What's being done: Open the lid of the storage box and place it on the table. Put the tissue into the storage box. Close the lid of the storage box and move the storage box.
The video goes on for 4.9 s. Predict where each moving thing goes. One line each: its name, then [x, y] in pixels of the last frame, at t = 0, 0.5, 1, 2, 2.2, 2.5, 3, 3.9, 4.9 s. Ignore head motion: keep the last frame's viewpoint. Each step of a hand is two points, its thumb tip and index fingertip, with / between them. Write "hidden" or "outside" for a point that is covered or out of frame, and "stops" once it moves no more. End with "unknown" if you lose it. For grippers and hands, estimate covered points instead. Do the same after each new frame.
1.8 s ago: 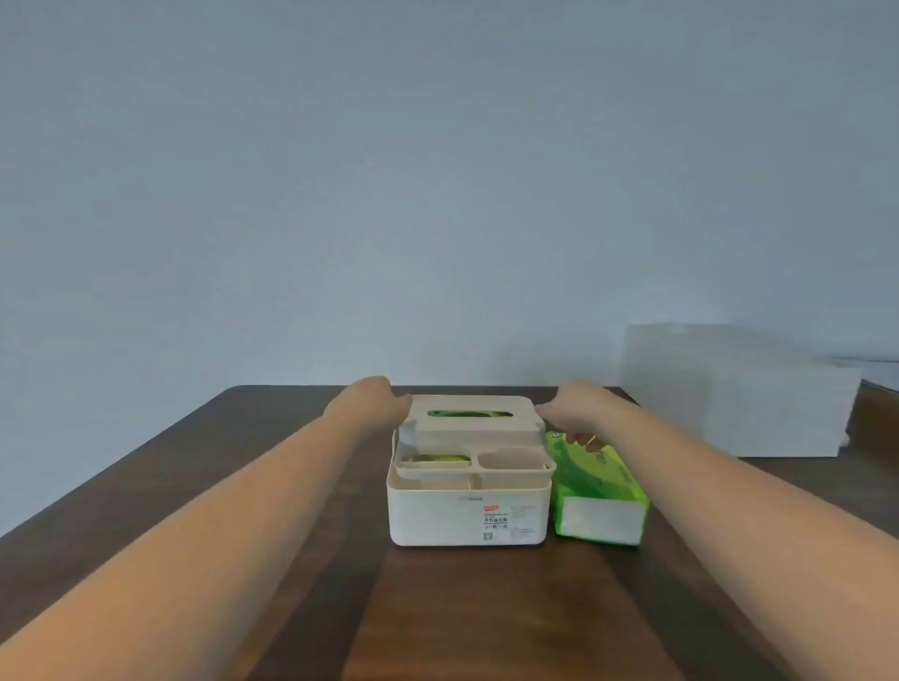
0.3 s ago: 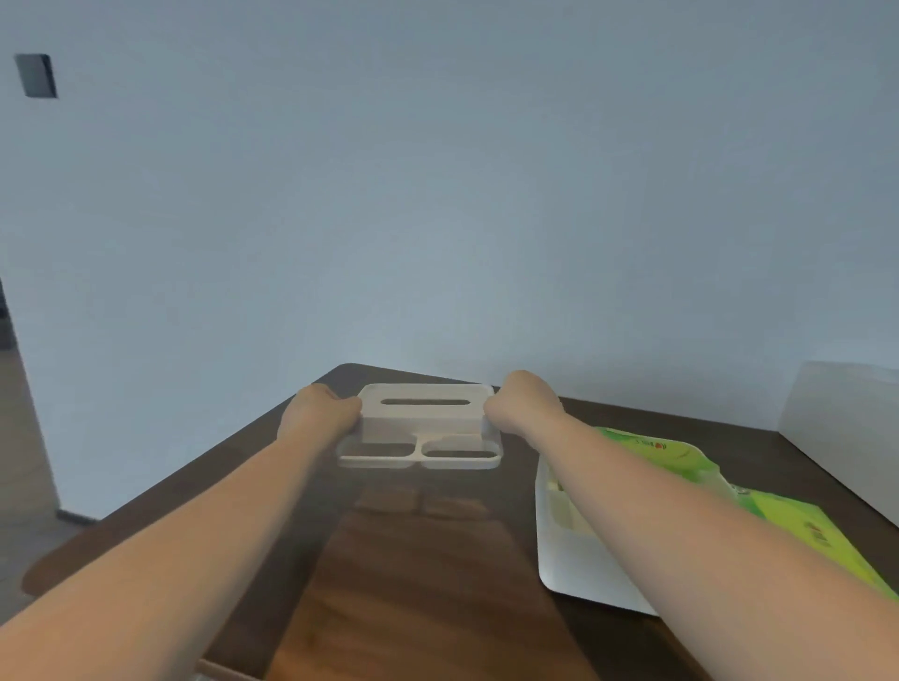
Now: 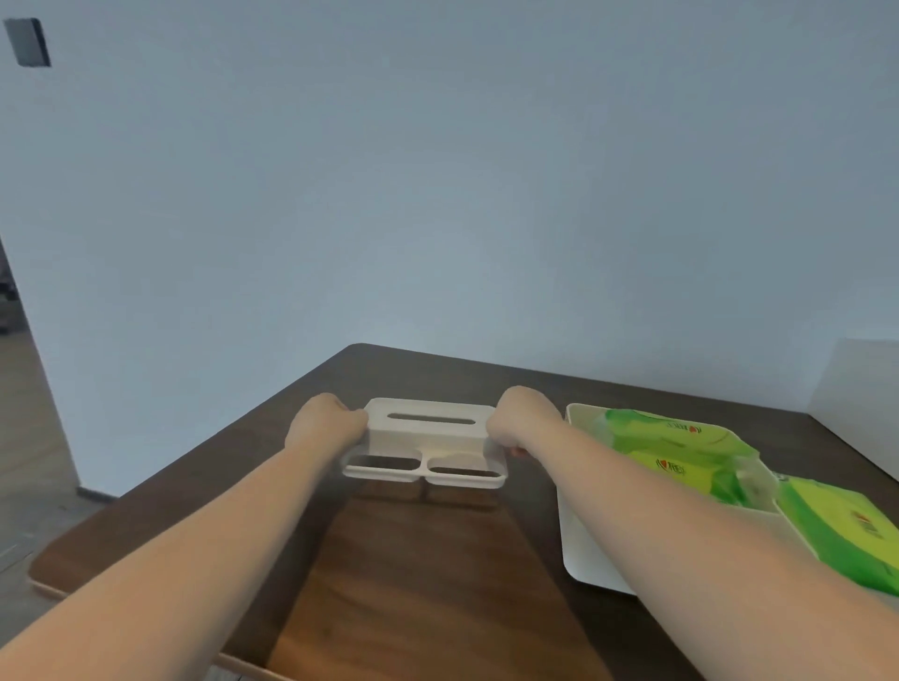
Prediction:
white slotted storage box lid: [427, 440] [432, 465] [472, 468] [472, 468] [472, 468] [472, 468] [472, 468] [472, 468] [447, 436]
crumpled green tissue pack: [681, 452] [681, 452] [681, 452] [708, 417] [648, 336] [556, 335] [537, 387] [532, 393] [532, 393]
full green tissue pack: [847, 534] [847, 534] [847, 534] [841, 571] [829, 536] [789, 403] [675, 431] [653, 449] [653, 449]
left hand: [351, 419]/[348, 425] [360, 433]/[353, 434] [507, 374]/[496, 390] [622, 381]/[619, 382] [563, 331]/[567, 335] [490, 339]/[494, 357] [484, 386]/[486, 400] [468, 377]/[455, 355] [382, 413]/[389, 404]
right hand: [496, 459]/[511, 454] [498, 477]/[513, 475] [606, 377]/[597, 385] [755, 504]/[793, 465] [776, 490]/[792, 441] [755, 390]/[775, 329] [662, 449]/[603, 382] [599, 378]/[585, 365] [501, 431]/[499, 425]

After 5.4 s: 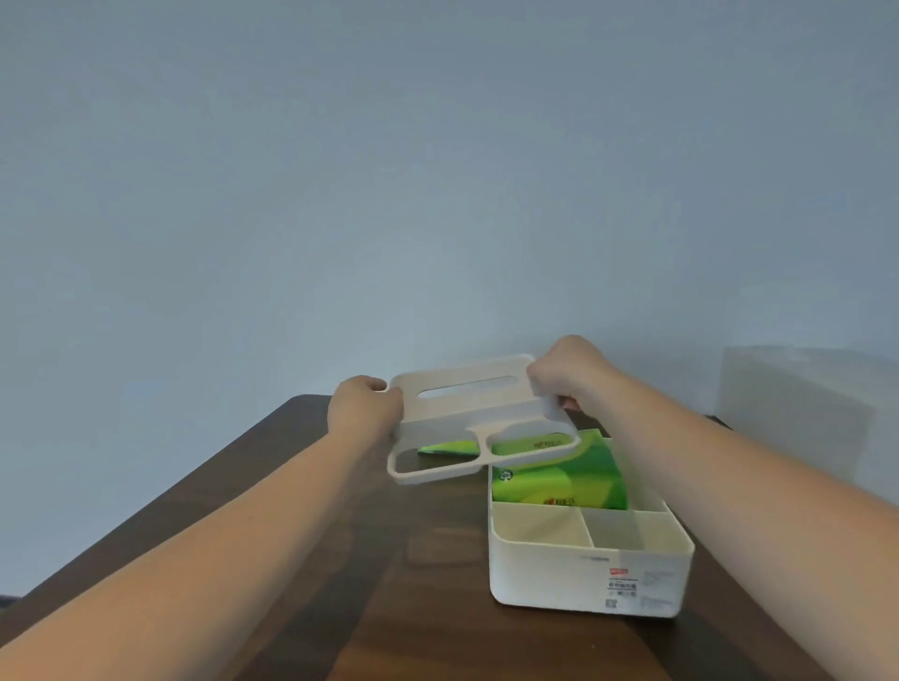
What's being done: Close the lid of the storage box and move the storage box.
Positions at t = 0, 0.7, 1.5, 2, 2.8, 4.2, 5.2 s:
white slotted storage box lid: [478, 416] [603, 490] [588, 487] [590, 485] [603, 498] [676, 468] [731, 395]
white storage box: [586, 541] [586, 541] [586, 541] [586, 541] [589, 561] [650, 528] [724, 440]
full green tissue pack: [556, 477] [556, 477] [556, 477] [556, 477] [574, 459] [632, 441] [707, 388]
left hand: [391, 393]/[391, 398] [496, 443]/[514, 446] [484, 438]/[498, 447] [488, 432]/[497, 452] [510, 477]/[522, 471] [561, 480]/[564, 505] [654, 414]/[656, 424]
right hand: [548, 397]/[544, 389] [656, 459]/[659, 467] [650, 461]/[644, 470] [651, 455]/[633, 440] [661, 464]/[655, 478] [733, 525]/[725, 515] [791, 426]/[784, 433]

